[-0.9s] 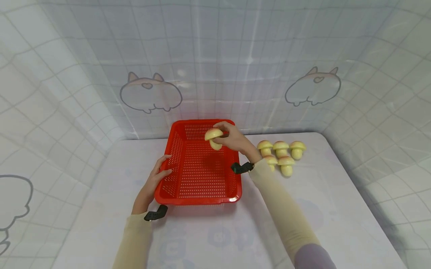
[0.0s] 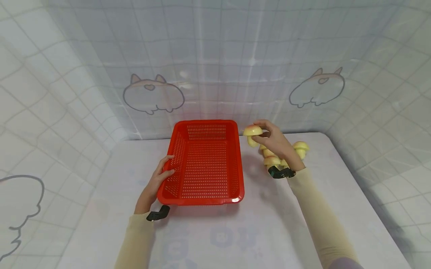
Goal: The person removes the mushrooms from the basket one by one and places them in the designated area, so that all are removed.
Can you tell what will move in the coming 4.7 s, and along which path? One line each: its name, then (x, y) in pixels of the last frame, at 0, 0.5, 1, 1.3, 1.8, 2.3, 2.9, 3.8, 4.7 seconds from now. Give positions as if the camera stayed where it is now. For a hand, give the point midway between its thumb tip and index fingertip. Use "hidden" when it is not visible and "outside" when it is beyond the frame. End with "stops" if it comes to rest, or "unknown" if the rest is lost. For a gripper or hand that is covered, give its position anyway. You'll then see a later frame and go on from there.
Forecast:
yellow toy mushroom with reddish cap: (253, 134) (274, 142) (292, 145) (302, 151) (310, 159) (308, 165) stops
right hand: (248, 130) (270, 137) (289, 141) (299, 146) (307, 155) (306, 161) stops

